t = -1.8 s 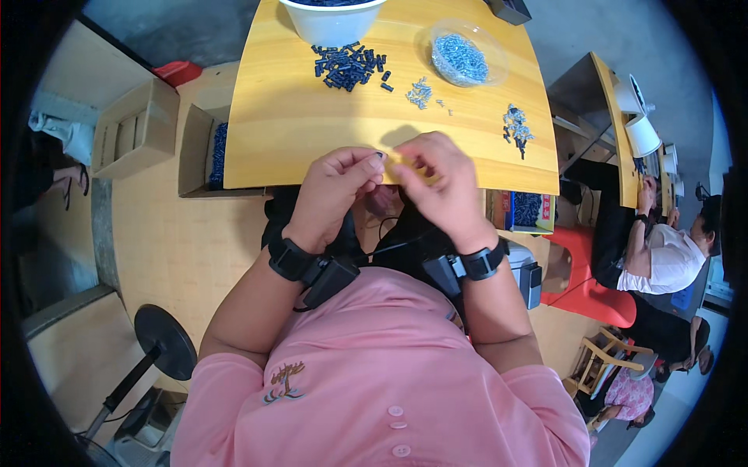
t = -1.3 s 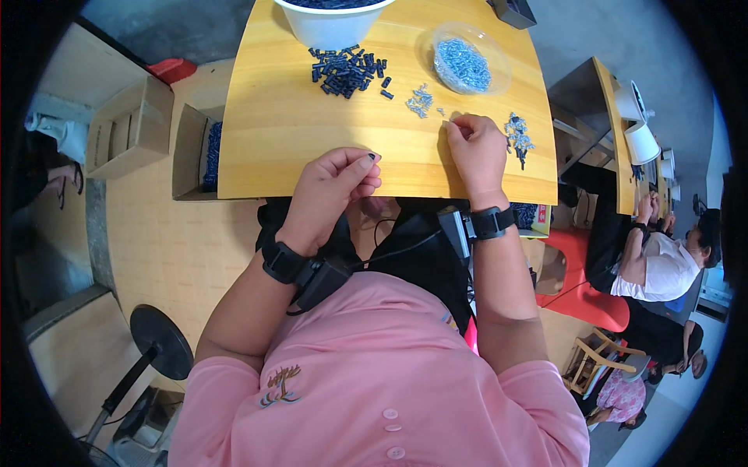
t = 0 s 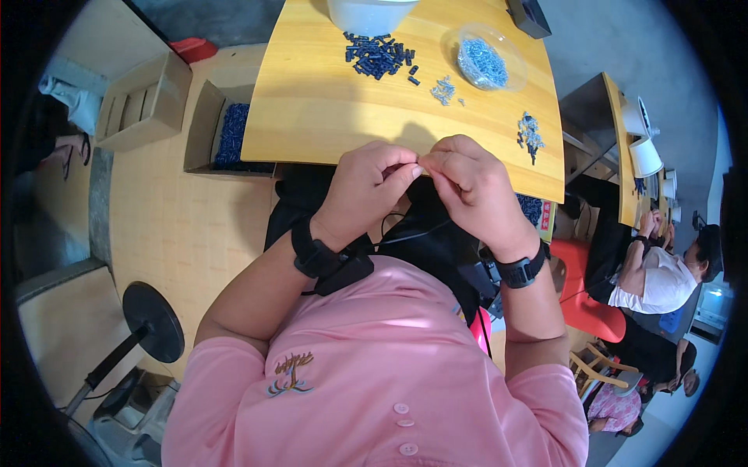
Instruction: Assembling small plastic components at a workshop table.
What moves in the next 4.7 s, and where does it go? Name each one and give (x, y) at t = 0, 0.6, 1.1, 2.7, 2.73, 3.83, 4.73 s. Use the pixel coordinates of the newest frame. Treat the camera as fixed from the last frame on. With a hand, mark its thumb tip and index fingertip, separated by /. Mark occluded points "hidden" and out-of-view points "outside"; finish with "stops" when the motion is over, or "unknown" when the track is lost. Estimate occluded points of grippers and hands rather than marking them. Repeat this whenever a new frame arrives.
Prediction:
dark blue plastic shell: hidden (421, 160) (411, 146) (372, 123) stops
tiny metal spring: hidden (424, 158) (415, 146) hidden hidden hidden hidden
left hand: (415, 170)/(413, 163) (412, 167)/(414, 159) (404, 153)/(405, 146) (368, 123)/(377, 126) stops
right hand: (438, 175)/(430, 166) (436, 162)/(430, 153) (427, 153)/(419, 142) (418, 92)/(419, 87) (417, 88)/(417, 84) (410, 83)/(408, 81) (411, 95)/(413, 94)

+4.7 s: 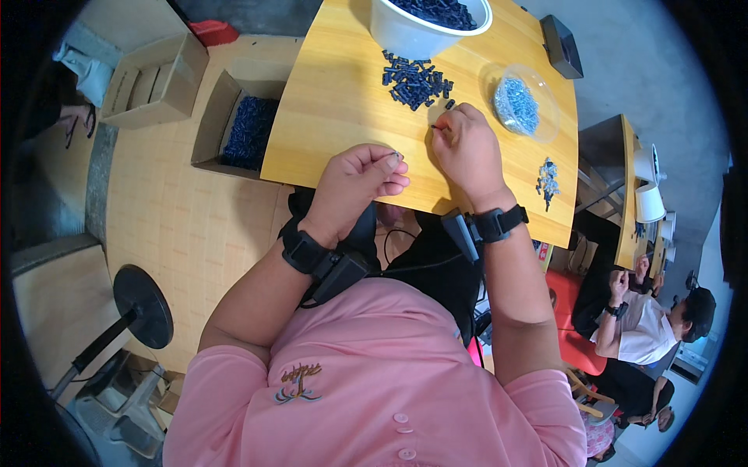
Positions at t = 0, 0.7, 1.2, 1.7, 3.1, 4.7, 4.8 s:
dark blue plastic shell: (400, 155) (430, 186) (445, 204) (448, 209) (454, 214) (450, 219) (449, 218)
small dark plastic insert: (435, 126) (451, 183) (454, 202) (454, 206) (459, 213) hidden hidden
left hand: (393, 157)/(400, 158) (428, 195)/(431, 184) (440, 213)/(443, 201) (445, 217)/(445, 210) (446, 224)/(446, 217) (439, 228)/(445, 216) (440, 229)/(445, 217)
right hand: (443, 130)/(445, 128) (456, 186)/(454, 177) (461, 202)/(458, 196) (458, 205)/(457, 203) (463, 207)/(456, 203) (463, 216)/(465, 197) (463, 217)/(465, 198)

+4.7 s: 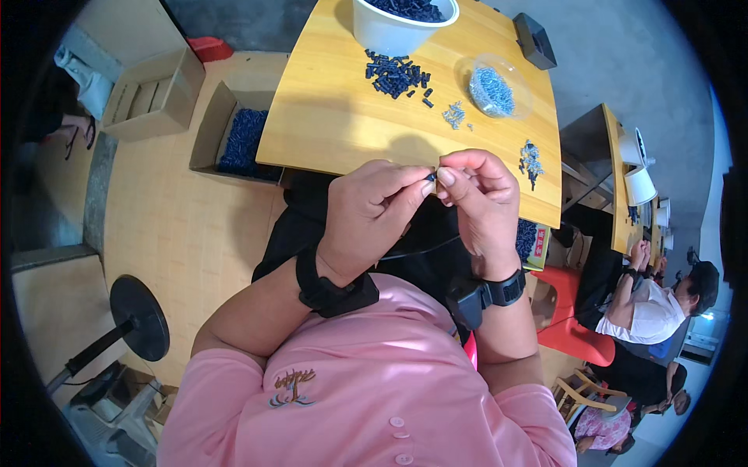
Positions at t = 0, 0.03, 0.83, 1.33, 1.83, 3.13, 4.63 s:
left hand: (421, 187)/(425, 174) (421, 187)/(425, 175) (419, 188)/(419, 179) (416, 190)/(418, 183) (420, 191)/(423, 179) (417, 185)/(427, 190) (398, 193)/(405, 193)
right hand: (442, 174)/(443, 157) (442, 176)/(442, 158) (437, 177)/(435, 166) (432, 178)/(429, 168) (445, 180)/(445, 169) (421, 199)/(429, 170) (407, 200)/(415, 183)

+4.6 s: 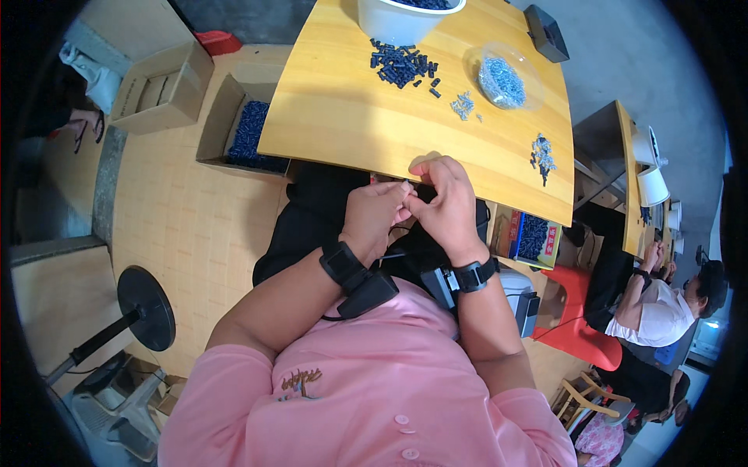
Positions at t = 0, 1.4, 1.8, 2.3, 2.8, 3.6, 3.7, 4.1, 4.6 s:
dark blue plastic shell: (435, 92) (435, 92) (435, 92) (437, 92) (426, 100) (445, 172) (445, 175) (464, 180) (458, 155)
left hand: (405, 186)/(412, 187) (224, 119)/(230, 121) (301, 106)/(311, 100) (367, 132)/(374, 131) (390, 115)/(394, 113) (433, 161)/(438, 151) (430, 162)/(432, 143) (433, 154)/(444, 164) (438, 139)/(440, 152)
right hand: (413, 193)/(422, 175) (431, 189)/(435, 181) (420, 186)/(426, 181) (447, 101)/(449, 104) (430, 108)/(435, 109) (437, 180)/(447, 158) (435, 187)/(445, 164) (451, 189)/(460, 167) (446, 168)/(447, 148)

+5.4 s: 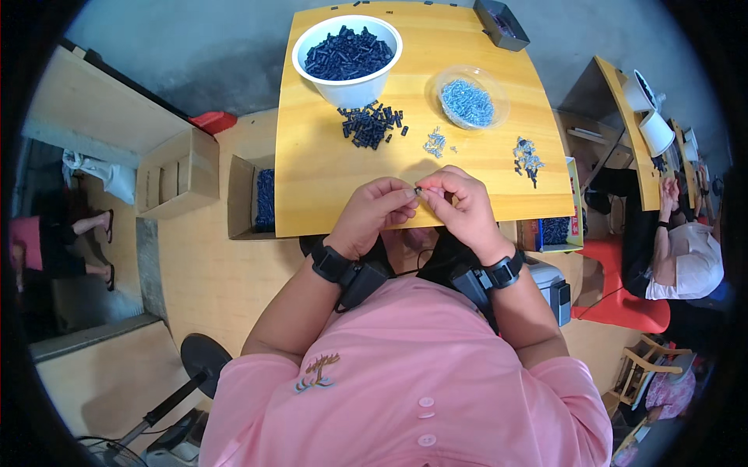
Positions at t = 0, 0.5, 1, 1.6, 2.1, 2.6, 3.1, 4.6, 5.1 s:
dark blue plastic shell: (417, 190) (425, 188) (417, 195) (407, 180) (394, 171) (393, 173) (396, 173) hidden hidden
tiny metal spring: (452, 149) (452, 149) (452, 149) (452, 149) (453, 149) (457, 164) stops
left hand: (407, 189)/(412, 192) (417, 191)/(421, 189) (413, 196)/(420, 197) (405, 184)/(409, 186) (390, 173)/(395, 174) stops
right hand: (426, 195)/(424, 187) (438, 192)/(437, 183) (424, 208)/(428, 193) (456, 177)/(458, 168) (461, 150)/(463, 151) (461, 166)/(467, 166) stops

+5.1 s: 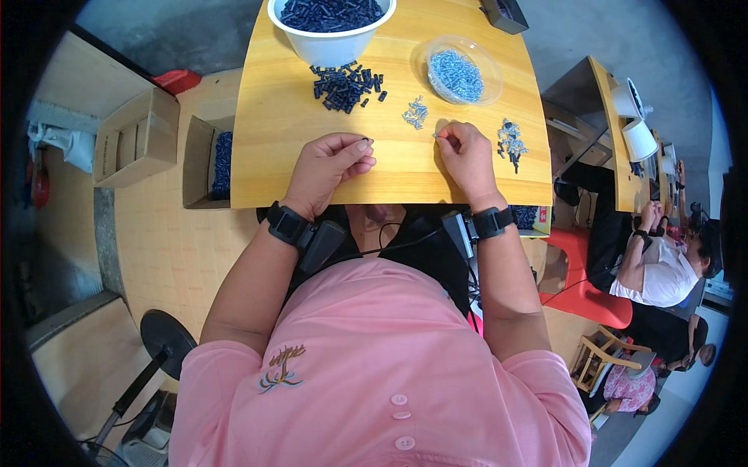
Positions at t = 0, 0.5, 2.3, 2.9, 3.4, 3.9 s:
right hand: (442, 139)/(446, 137) (437, 140)/(437, 137) (445, 137)/(450, 135) (448, 129)/(449, 128) (456, 137)/(457, 134) (458, 144)/(457, 135)

